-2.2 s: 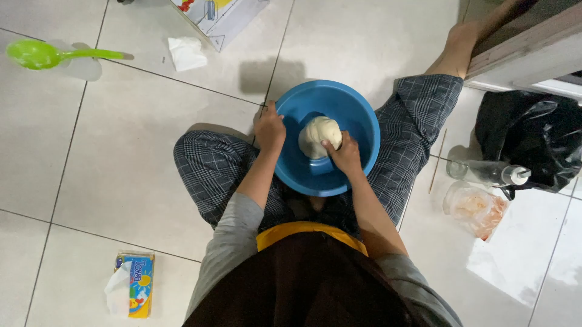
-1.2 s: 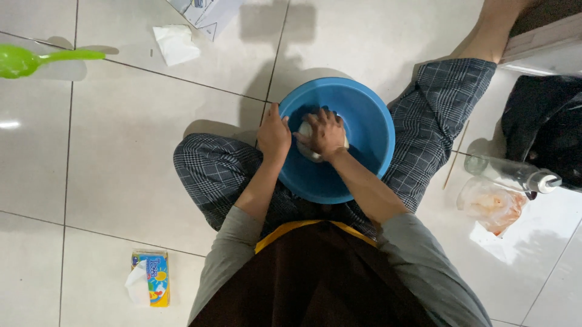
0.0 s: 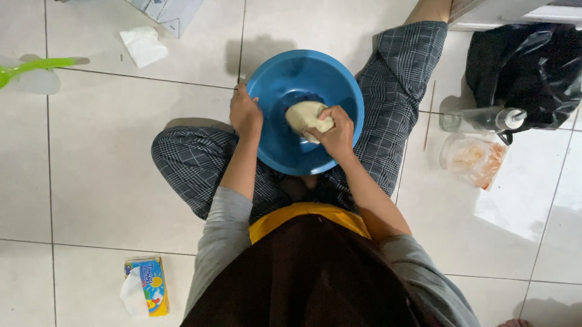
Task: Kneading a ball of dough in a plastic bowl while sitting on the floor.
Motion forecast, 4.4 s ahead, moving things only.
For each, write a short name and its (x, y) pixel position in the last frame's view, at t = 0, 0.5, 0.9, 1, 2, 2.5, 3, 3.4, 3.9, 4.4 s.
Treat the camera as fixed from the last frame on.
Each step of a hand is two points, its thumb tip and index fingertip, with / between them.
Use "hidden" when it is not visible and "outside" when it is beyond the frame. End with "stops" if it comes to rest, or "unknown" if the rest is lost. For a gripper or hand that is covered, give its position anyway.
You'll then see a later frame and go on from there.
ball of white dough: (308, 120) (301, 127) (306, 129) (306, 128) (300, 122) (303, 138) (306, 114) (305, 116) (305, 147) (306, 136)
blue plastic bowl: (303, 113) (303, 112) (310, 114) (311, 113) (312, 113) (311, 115) (312, 114) (314, 113) stops
left hand: (255, 96)/(241, 86) (257, 95)/(245, 84) (262, 95)/(250, 84) (262, 96)/(249, 83) (264, 93)/(258, 80) (262, 96)/(257, 79) (263, 96)/(257, 78) (264, 95)/(257, 76) stops
right hand: (307, 129)/(321, 120) (312, 144)/(309, 136) (318, 124)/(324, 113) (316, 122)/(325, 108) (281, 109)/(295, 93) (308, 146)/(307, 124) (309, 159)/(303, 148) (308, 76)/(310, 80) (289, 148)/(296, 132) (283, 126)/(290, 109)

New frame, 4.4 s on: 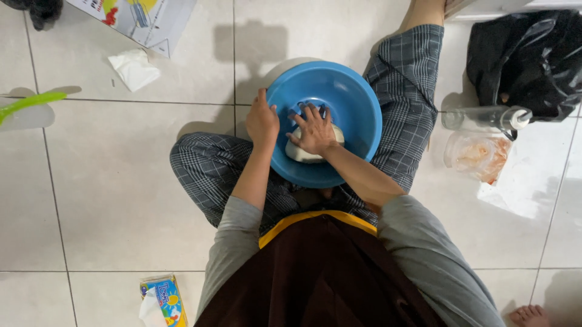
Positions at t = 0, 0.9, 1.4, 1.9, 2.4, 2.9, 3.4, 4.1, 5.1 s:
ball of white dough: (313, 145) (308, 155) (311, 144) (311, 138) (310, 152) (309, 143) (311, 131) (307, 145) (314, 125)
right hand: (289, 137)/(295, 119) (303, 146)/(306, 142) (293, 133)/(301, 124) (296, 108)/(304, 104) (299, 159)/(303, 147) (291, 148)/(293, 126) (294, 102)/(301, 100) (305, 152)/(310, 130) (293, 117)/(302, 107)

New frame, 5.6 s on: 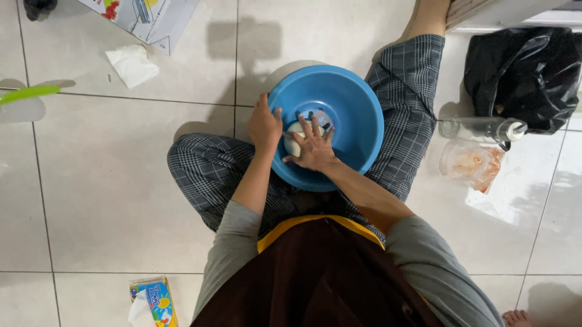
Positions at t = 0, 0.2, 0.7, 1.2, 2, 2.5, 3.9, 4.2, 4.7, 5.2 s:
ball of white dough: (304, 140) (302, 139) (305, 131) (307, 149) (335, 121) (318, 130) (312, 138) (315, 144) (322, 155) (321, 139)
right hand: (284, 160)/(287, 133) (282, 140)/(288, 122) (288, 115)/(297, 98) (299, 156)/(300, 130) (323, 142)/(323, 133) (313, 85)/(314, 85) (291, 119)/(300, 117) (297, 135)/(306, 122) (321, 162)/(322, 141) (318, 173)/(316, 166)

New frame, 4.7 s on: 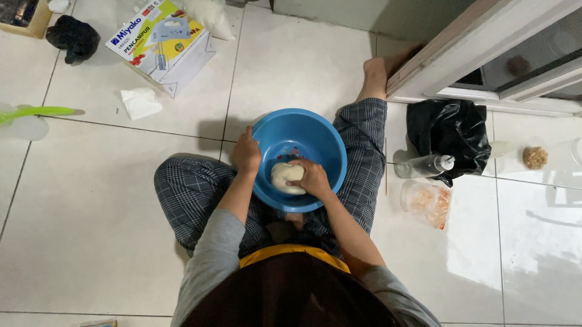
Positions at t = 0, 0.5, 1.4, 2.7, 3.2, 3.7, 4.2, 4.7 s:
ball of white dough: (288, 177) (288, 165) (289, 166) (278, 168) (282, 157) (283, 157) (284, 170) (290, 184)
right hand: (288, 184)/(289, 164) (285, 193)/(284, 190) (271, 181)/(272, 160) (262, 171)/(268, 160) (264, 138)/(270, 143) (269, 130)/(273, 137) (277, 146)/(284, 152) (291, 168)/(300, 184)

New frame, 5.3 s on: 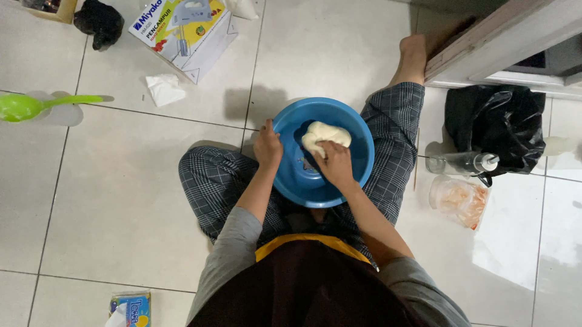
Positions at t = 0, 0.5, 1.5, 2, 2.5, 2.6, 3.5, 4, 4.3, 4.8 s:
ball of white dough: (326, 138) (321, 145) (319, 178) (316, 163) (318, 158) (319, 160) (315, 181) (323, 134) (316, 152) (316, 155)
right hand: (314, 152)/(316, 145) (313, 157)/(311, 152) (301, 192)/(308, 171) (292, 149)/(302, 144) (297, 131)/(304, 134) (298, 134)/(306, 133) (304, 185)/(308, 168) (311, 158)/(315, 142) (312, 155)/(318, 152) (299, 130)/(305, 133)

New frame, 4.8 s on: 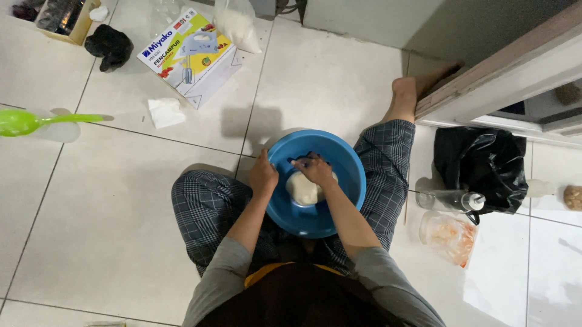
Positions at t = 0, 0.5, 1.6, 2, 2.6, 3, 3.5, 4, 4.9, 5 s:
ball of white dough: (308, 186) (312, 210) (307, 189) (308, 193) (307, 207) (314, 192) (314, 187) (311, 186) stops
right hand: (292, 161)/(298, 164) (295, 212)/(304, 207) (290, 161)/(296, 165) (295, 167)/(302, 162) (295, 219)/(302, 194) (315, 190)/(323, 179) (301, 213)/(302, 204) (297, 157)/(305, 154) (290, 191)/(297, 177) (289, 182)/(296, 172)

